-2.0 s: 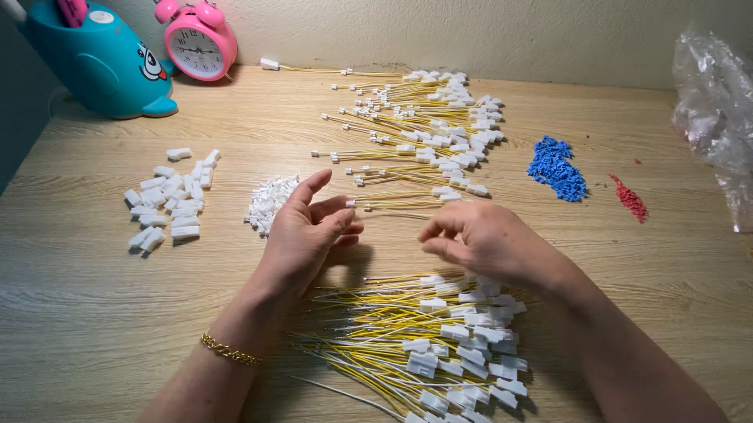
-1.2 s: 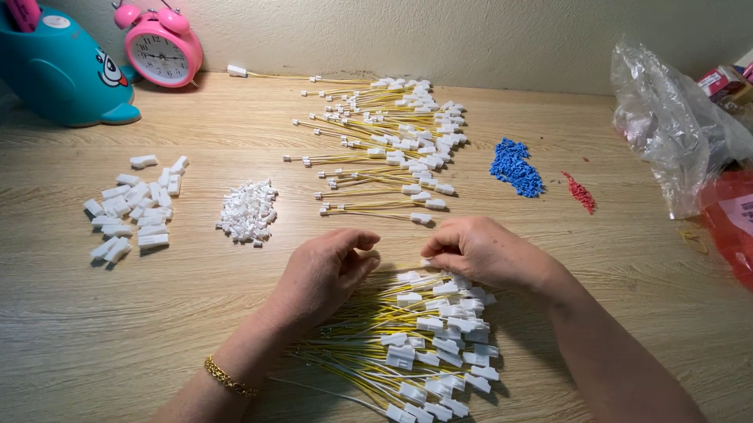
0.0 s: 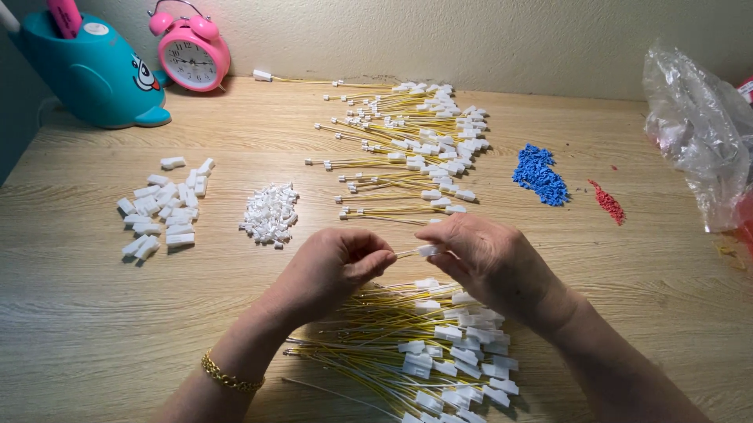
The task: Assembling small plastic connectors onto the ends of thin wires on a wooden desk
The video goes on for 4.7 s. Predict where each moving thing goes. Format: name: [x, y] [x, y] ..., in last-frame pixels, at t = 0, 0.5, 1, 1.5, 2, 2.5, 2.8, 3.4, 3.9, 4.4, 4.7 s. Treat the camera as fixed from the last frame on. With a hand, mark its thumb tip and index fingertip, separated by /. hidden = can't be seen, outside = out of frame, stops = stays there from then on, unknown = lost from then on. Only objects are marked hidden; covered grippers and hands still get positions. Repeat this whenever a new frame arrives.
yellow wire pair with white plug: [406, 253] [397, 239] [362, 236] [368, 232] [369, 236] [369, 235] [371, 228] stops
left hand: [387, 257]/[391, 263] [354, 240]/[353, 245] [354, 235]/[355, 238] [354, 235]/[358, 229] [362, 234]/[365, 227] [360, 232]/[364, 228] [360, 231]/[364, 225] [364, 235]/[367, 232] [360, 228]/[364, 230] [355, 222]/[360, 226] [353, 216]/[352, 218]
right hand: [428, 253]/[418, 237] [448, 241]/[443, 232] [363, 239]/[364, 243] [380, 233]/[377, 241] [376, 238]/[375, 249] [377, 238]/[371, 237] [378, 229]/[373, 230] [377, 234]/[377, 237] [375, 230]/[372, 235] [378, 227]/[378, 233] [378, 229]/[381, 235]

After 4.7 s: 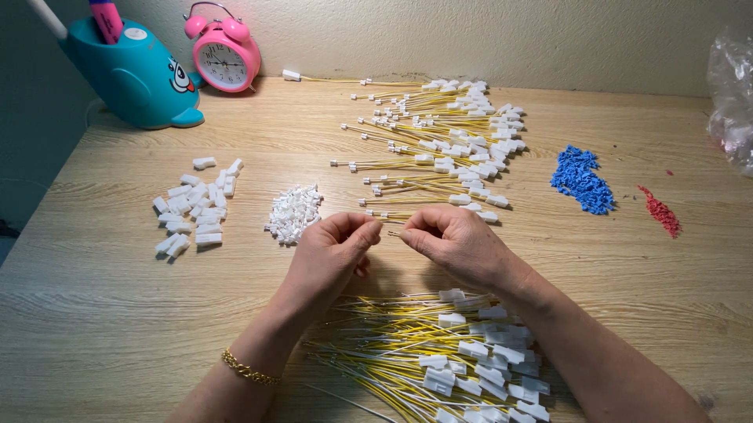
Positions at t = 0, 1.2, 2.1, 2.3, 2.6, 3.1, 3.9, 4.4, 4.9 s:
left hand: [377, 223]/[376, 224] [327, 225]/[325, 212] [389, 250]/[385, 238] [390, 253]/[386, 238] [391, 254]/[386, 240] [384, 239]/[384, 232] [385, 243]/[382, 231] stops

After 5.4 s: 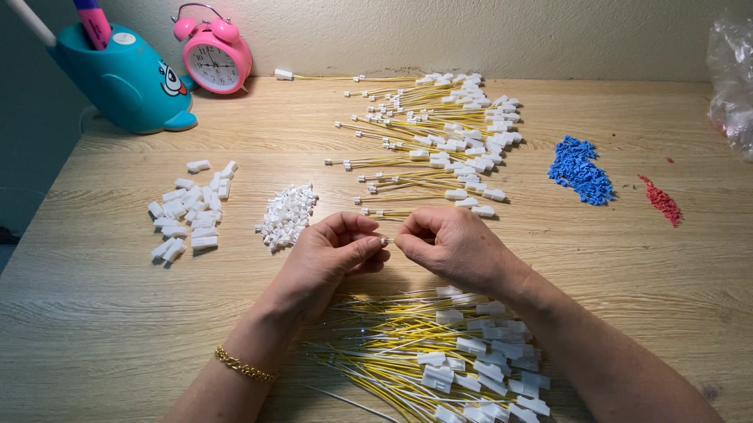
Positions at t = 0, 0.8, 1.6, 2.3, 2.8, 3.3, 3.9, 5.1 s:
yellow wire pair with white plug: [392, 241] [388, 239] [404, 219] [414, 238] [414, 238] [414, 238] [414, 238] hidden
yellow wire pair with white plug: hidden hidden hidden [407, 288] [408, 290] [412, 271] [416, 255] [393, 235]
small white connector: [384, 241] [384, 237] [365, 213] hidden hidden hidden hidden hidden
left hand: [383, 240]/[377, 226] [384, 240]/[378, 227] [366, 219]/[362, 208] [386, 250]/[398, 234] [397, 263]/[405, 248] [393, 247]/[401, 237] [390, 260]/[398, 267] [373, 239]/[376, 243]
right hand: [400, 240]/[407, 250] [395, 238]/[401, 246] [409, 223]/[403, 217] [435, 290]/[448, 285] [437, 292]/[448, 284] [441, 272]/[450, 273] [457, 252]/[450, 255] [382, 242]/[381, 238]

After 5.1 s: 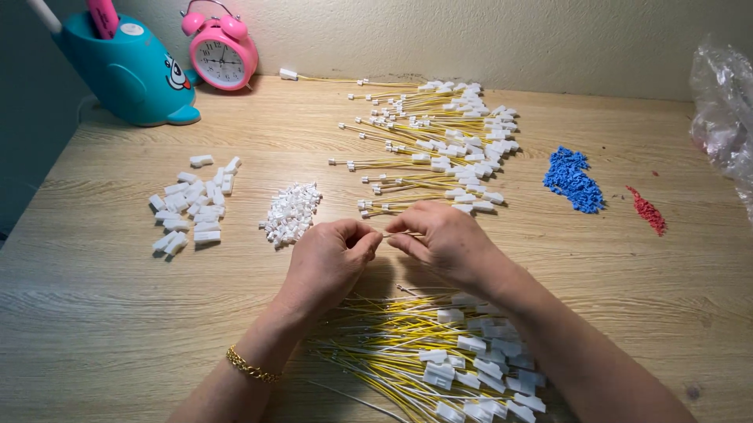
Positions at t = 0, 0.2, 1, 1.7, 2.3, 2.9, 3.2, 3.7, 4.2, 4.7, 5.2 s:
small white connector: [334, 228] [334, 228] [334, 228] [334, 228] [334, 228] [334, 228] [334, 228] [334, 228] [359, 233] [385, 238] [385, 244]
left hand: [379, 237]/[381, 240] [378, 238]/[381, 239] [381, 239]/[380, 235] [380, 235]/[383, 232] [376, 234]/[382, 231] [379, 230]/[383, 233] [381, 232]/[382, 235] [298, 194]/[300, 190] [332, 225]/[330, 227] [380, 238]/[387, 241] [381, 243]/[385, 247]
right hand: [387, 240]/[386, 236] [386, 243]/[385, 244] [394, 239]/[389, 238] [396, 239]/[393, 241] [398, 231]/[394, 234] [396, 235]/[394, 239] [395, 238]/[392, 240] [398, 235]/[396, 239] [395, 237]/[397, 242] [399, 240]/[404, 248] [400, 241]/[409, 251]

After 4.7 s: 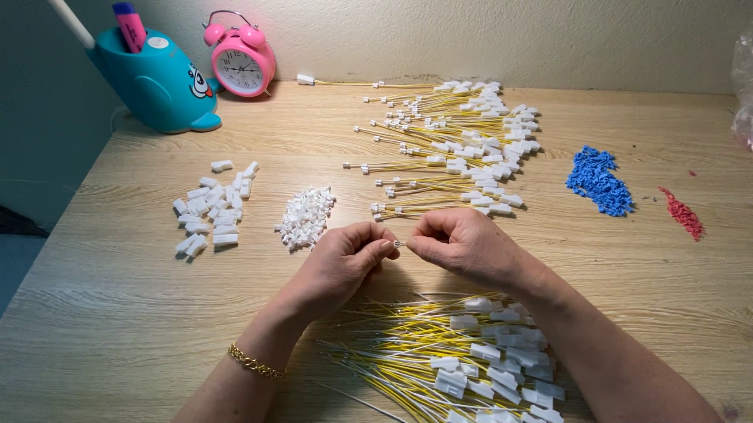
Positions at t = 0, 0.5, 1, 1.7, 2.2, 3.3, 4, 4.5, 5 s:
yellow wire pair with white plug: [404, 244] [405, 249] [413, 253] [412, 254] [407, 248] [411, 216] [431, 234] stops
yellow wire pair with white plug: hidden hidden hidden hidden hidden hidden [461, 293] [479, 257] [439, 255]
small white connector: [397, 243] [397, 249] [401, 253] [399, 254] [397, 247] [398, 212] hidden hidden hidden
left hand: [391, 243]/[399, 246] [392, 247]/[397, 251] [398, 256]/[401, 264] [391, 256]/[395, 259] [393, 247]/[397, 249] [390, 223]/[388, 215] [403, 252]/[410, 242] [410, 239]/[412, 226] [426, 261]/[422, 274]
right hand: [411, 245]/[415, 253] [412, 247]/[421, 256] [416, 251]/[432, 259] [412, 251]/[428, 258] [413, 248]/[421, 256] [412, 213]/[408, 216] [510, 292]/[513, 289] [539, 258]/[531, 242] [462, 263]/[459, 245]

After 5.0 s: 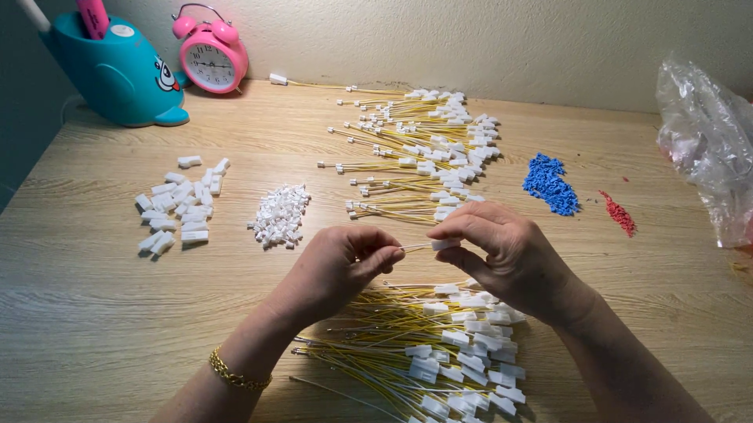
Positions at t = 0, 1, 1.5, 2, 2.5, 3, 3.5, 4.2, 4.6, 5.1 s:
yellow wire pair with white plug: [414, 247] [370, 234] [375, 232] [380, 236] [377, 233] [380, 227] [379, 234] stops
left hand: [401, 253]/[397, 266] [361, 234]/[362, 238] [361, 234]/[366, 228] [368, 236]/[371, 232] [369, 234]/[372, 233] [365, 229]/[369, 227] [371, 233]/[372, 234] [294, 215]/[298, 213] [283, 224]/[291, 221] [307, 236]/[310, 237]
right hand: [435, 254]/[433, 236] [369, 240]/[368, 234] [383, 233]/[381, 236] [386, 238]/[386, 240] [384, 232]/[381, 234] [389, 229]/[388, 234] stops

